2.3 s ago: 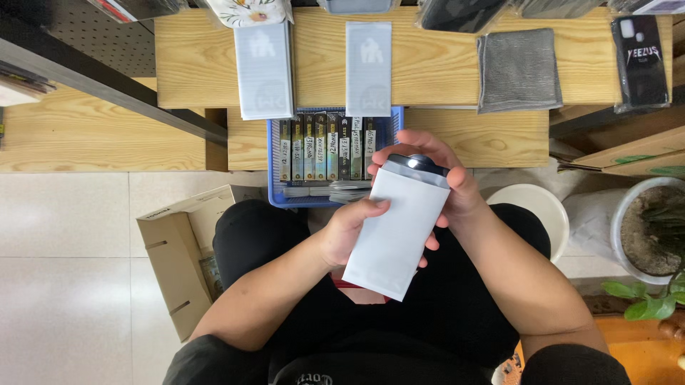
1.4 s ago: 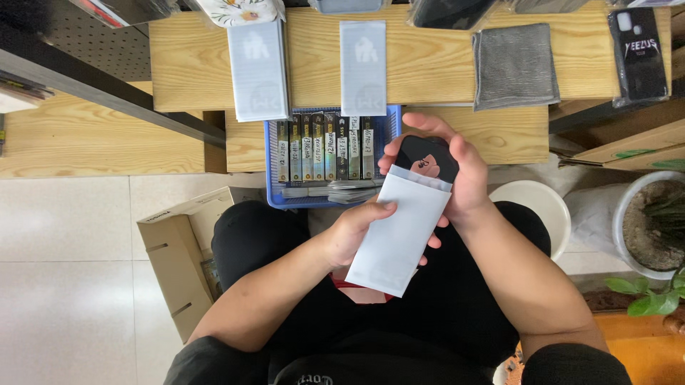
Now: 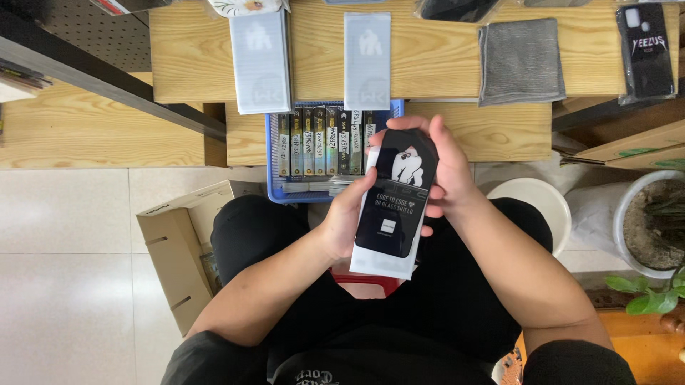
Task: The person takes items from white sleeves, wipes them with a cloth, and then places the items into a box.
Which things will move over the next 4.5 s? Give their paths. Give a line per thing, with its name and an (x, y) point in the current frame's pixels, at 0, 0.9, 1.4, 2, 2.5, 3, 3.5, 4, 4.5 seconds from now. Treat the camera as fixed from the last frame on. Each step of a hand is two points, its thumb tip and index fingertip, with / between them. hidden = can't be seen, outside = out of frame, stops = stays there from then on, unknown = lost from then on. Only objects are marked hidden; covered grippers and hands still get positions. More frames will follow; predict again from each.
white paper sleeve: (383, 230) (360, 186) (326, 167) (363, 188) (325, 169) (349, 181) (357, 189) (339, 175) (357, 194)
black glass screen protector: (396, 192) (362, 180) (334, 161) (368, 185) (334, 163) (356, 179) (367, 190) (347, 164) (369, 189)
left hand: (378, 160)/(432, 180) (333, 138)/(385, 143) (290, 116)/(353, 112) (339, 145)/(384, 148) (288, 112)/(354, 116) (324, 128)/(379, 134) (346, 148)/(390, 155) (305, 113)/(369, 127) (351, 137)/(399, 153)
right hand: (438, 117)/(393, 121) (375, 206)/(357, 147) (348, 281)/(319, 231) (377, 202)/(361, 142) (340, 283)/(309, 235) (362, 238)/(333, 190) (395, 204)/(380, 133) (341, 269)/(311, 232) (369, 228)/(340, 181)

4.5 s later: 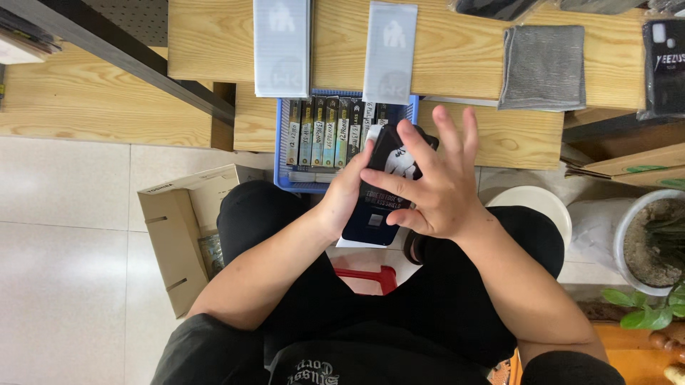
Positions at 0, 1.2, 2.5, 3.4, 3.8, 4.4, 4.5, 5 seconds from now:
white paper sleeve: (375, 188) (377, 184) (310, 143) (321, 151) (324, 148) (343, 158) (352, 162) (384, 180)
black glass screen protector: (389, 184) (385, 180) (310, 130) (320, 135) (326, 134) (360, 146) (374, 159) (401, 174)
left hand: (375, 130)/(421, 150) (352, 139)/(415, 146) (254, 106)/(330, 86) (262, 106)/(282, 70) (269, 107)/(286, 75) (340, 124)/(343, 80) (363, 134)/(363, 90) (418, 200)/(415, 128)
right hand: (385, 224)/(359, 173) (428, 182)/(426, 114) (403, 244)/(367, 189) (401, 226)/(384, 167) (393, 236)/(372, 180) (390, 255)/(357, 208) (396, 242)/(364, 194) (434, 202)/(405, 153)

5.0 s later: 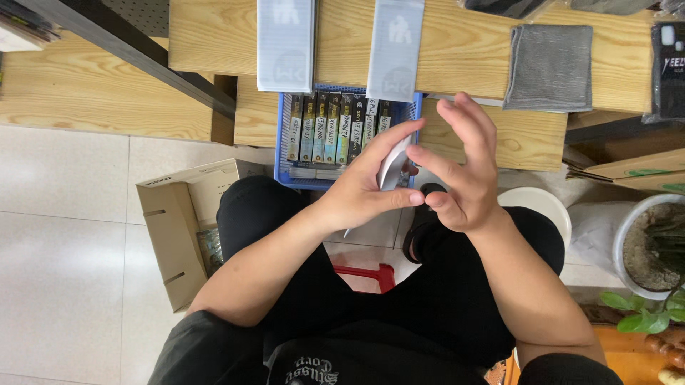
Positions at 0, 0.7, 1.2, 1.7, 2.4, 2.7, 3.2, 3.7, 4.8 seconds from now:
white paper sleeve: (387, 176) (383, 155) (358, 148) (365, 151) (365, 162) (370, 168) (373, 169) (371, 169) (394, 174)
black glass screen protector: (405, 171) (414, 167) (450, 159) (448, 163) (449, 161) (451, 160) (451, 159) (448, 159) (444, 178)
left hand: (421, 197)/(420, 124) (408, 164)/(393, 101) (359, 132)/(364, 91) (376, 138)/(374, 95) (385, 152)/(375, 98) (396, 168)/(404, 107) (395, 158)/(402, 120) (392, 158)/(400, 114) (398, 168)/(405, 155)
right hand: (438, 200)/(409, 150) (450, 136)/(433, 104) (504, 129)/(438, 129) (503, 135)/(438, 147) (495, 123)/(437, 127) (498, 115)/(431, 126) (501, 121)/(427, 128) (498, 130)/(429, 134) (489, 150)/(454, 105)

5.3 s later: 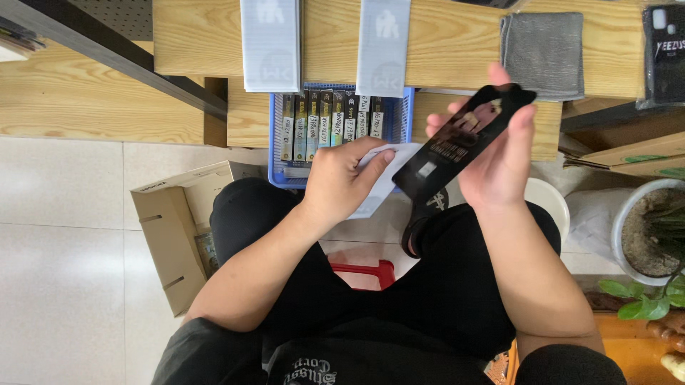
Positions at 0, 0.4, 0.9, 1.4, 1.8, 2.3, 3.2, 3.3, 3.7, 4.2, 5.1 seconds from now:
white paper sleeve: (380, 178) (379, 164) (376, 168) (384, 170) (376, 182) (390, 175) (365, 160) (355, 161) (352, 162) (395, 162) (386, 187)
black glass screen protector: (462, 142) (471, 127) (451, 132) (416, 145) (392, 151) hidden hidden hidden hidden hidden hidden
left hand: (388, 153)/(389, 150) (390, 158)/(394, 157) (389, 156)/(397, 153) (394, 161)/(400, 158) (382, 137)/(389, 138) (401, 164)/(402, 154) (344, 121)/(353, 137) (322, 112)/(340, 132) (293, 102)/(331, 93) (388, 148)/(381, 164) (385, 152)/(390, 169)
right hand: (530, 114)/(493, 67) (545, 102)/(503, 82) (526, 97)/(509, 87) (453, 126)/(467, 94) (388, 167)/(392, 128) (410, 151)/(415, 130) (353, 222)/(352, 226) (353, 219)/(353, 231) (351, 219)/(348, 229) (385, 169)/(376, 174) (415, 144)/(413, 156)

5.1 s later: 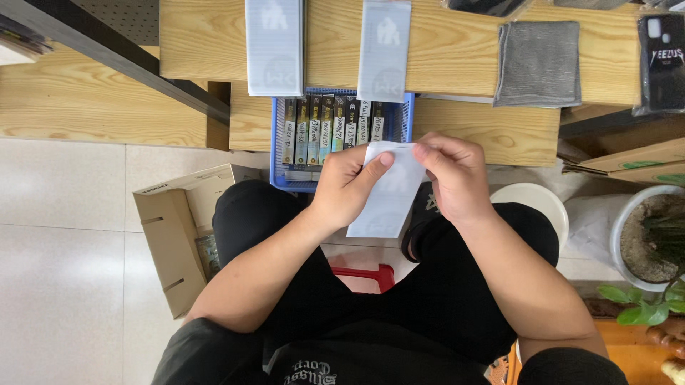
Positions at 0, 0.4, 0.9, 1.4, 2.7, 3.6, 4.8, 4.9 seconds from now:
white paper sleeve: (387, 189) (366, 171) (353, 105) (273, 42) stops
white paper sleeve: (383, 51) (383, 51) (383, 51) (383, 51) (348, 109) (389, 143) (419, 209) (419, 213)
black glass screen protector: hidden hidden hidden hidden hidden (395, 94) (445, 141) (451, 149)
left hand: (387, 155)/(391, 171) (336, 120)/(362, 138) (344, 117)/(303, 79) (262, 48)/(265, 33) (313, 74)/(385, 63) (359, 110)/(438, 136) (420, 180)/(462, 198) (421, 186)/(463, 211)
right hand: (416, 147)/(414, 159) (373, 181)/(372, 181) (369, 162)/(363, 182) (403, 94)/(404, 109) (378, 158)/(373, 169) (375, 190)/(380, 178) (494, 131)/(425, 101) (506, 120)/(439, 96)

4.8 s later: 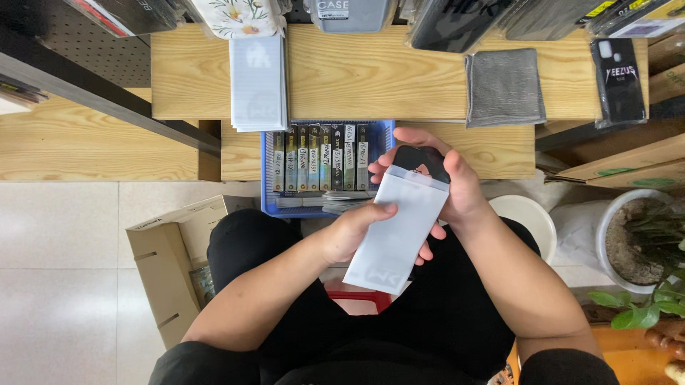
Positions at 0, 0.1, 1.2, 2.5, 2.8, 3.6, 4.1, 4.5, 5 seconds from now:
white paper sleeve: (398, 230) (398, 234) (381, 223) (350, 188) (330, 175) (355, 191) (335, 178) (359, 201) (358, 190)
black glass screen protector: (417, 166) (424, 172) (386, 215) (353, 186) (334, 173) (358, 191) (338, 176) (367, 201) (359, 190)
left hand: (396, 204)/(439, 217) (398, 209)/(440, 229) (362, 162)/(425, 201) (316, 144)/(372, 143) (289, 129)/(358, 132) (324, 138)/(376, 142) (297, 130)/(367, 136) (340, 156)/(396, 167) (329, 142)/(384, 152)
right hand: (459, 155)/(396, 131) (469, 144)/(410, 125) (457, 131)/(408, 118) (373, 252)/(342, 195) (357, 292)/(317, 242) (363, 251)/(335, 195) (351, 294)/(314, 250) (376, 239)/(347, 189) (367, 270)/(335, 218)

